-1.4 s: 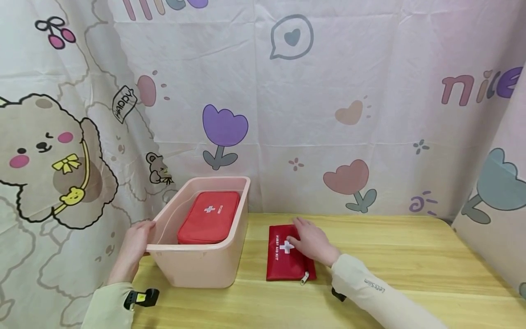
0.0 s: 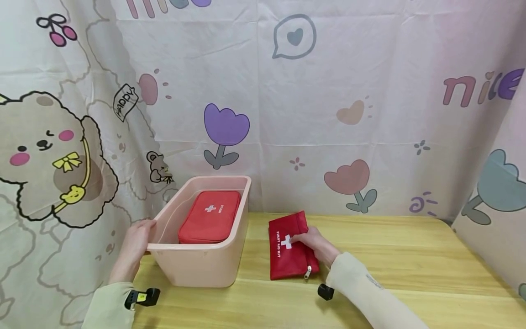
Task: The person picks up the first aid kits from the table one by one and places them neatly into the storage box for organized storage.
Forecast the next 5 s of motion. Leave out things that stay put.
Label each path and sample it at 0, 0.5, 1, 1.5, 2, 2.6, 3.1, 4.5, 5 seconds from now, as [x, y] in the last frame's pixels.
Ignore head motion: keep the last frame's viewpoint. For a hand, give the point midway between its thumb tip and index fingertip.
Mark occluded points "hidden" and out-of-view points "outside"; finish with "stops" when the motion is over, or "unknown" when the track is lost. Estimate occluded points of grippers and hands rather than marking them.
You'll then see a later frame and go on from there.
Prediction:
flat red first aid pouch: [293, 246] [288, 243] [285, 234] [286, 224] [284, 213] [277, 200] [265, 192] [220, 194] [206, 200]
right hand: [287, 239] [287, 234] [288, 222] [289, 213] [287, 202] [283, 189] [270, 181] [227, 178] [211, 184]

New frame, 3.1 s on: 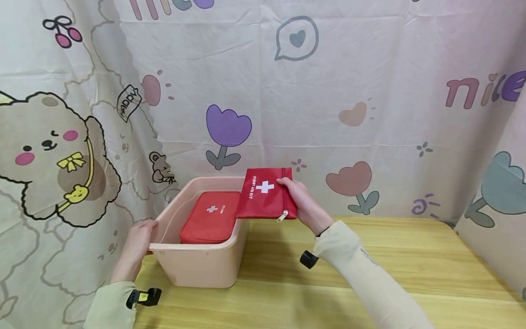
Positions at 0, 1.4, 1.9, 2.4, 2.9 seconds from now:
flat red first aid pouch: [267, 193] [222, 195] [208, 200] [200, 208] [203, 218]
right hand: [272, 181] [228, 179] [213, 184] [202, 192] [209, 193]

